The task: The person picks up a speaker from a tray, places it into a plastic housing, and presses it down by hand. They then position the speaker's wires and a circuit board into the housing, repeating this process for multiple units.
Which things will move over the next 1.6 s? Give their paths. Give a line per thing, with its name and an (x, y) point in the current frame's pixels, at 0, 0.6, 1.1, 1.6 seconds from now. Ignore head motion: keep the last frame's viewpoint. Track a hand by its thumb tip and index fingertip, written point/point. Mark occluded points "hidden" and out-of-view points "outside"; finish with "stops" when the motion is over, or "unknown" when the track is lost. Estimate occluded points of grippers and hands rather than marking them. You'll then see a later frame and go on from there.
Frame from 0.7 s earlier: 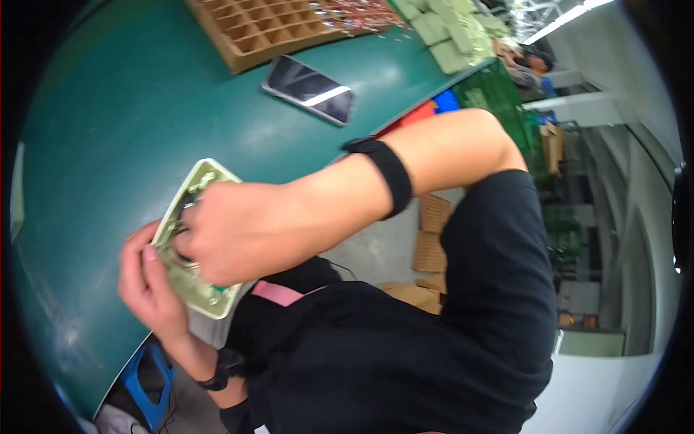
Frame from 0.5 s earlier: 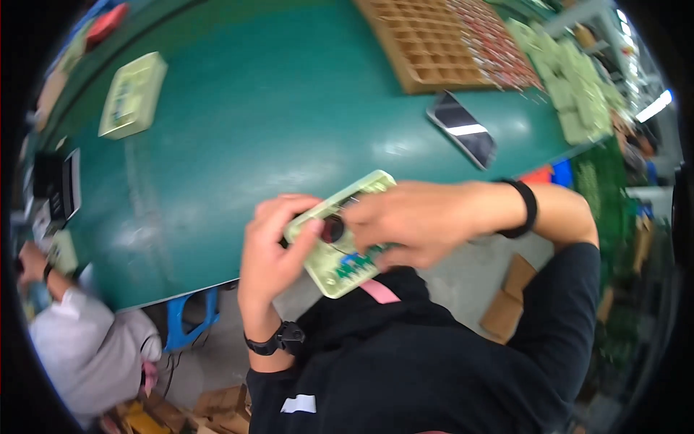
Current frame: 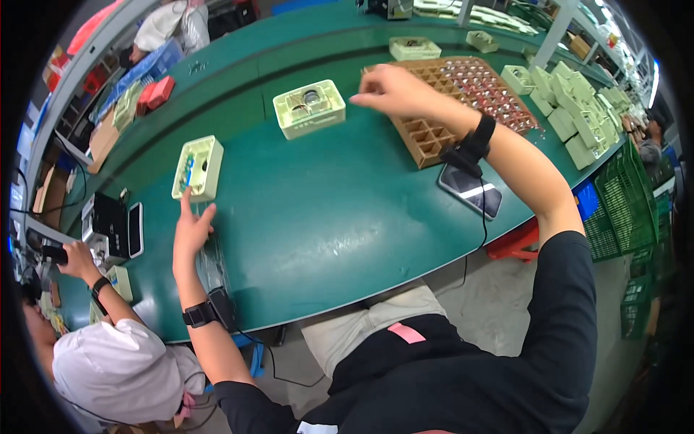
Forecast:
pale green plastic housing: (198, 168) (283, 218) (361, 247) (361, 248)
left hand: (209, 208)/(188, 194) (261, 248)/(253, 251) (331, 272)/(322, 271) (330, 276)/(323, 271)
right hand: (358, 107)/(367, 97) (490, 136)/(496, 131) (467, 112)/(469, 108) (456, 95)/(458, 98)

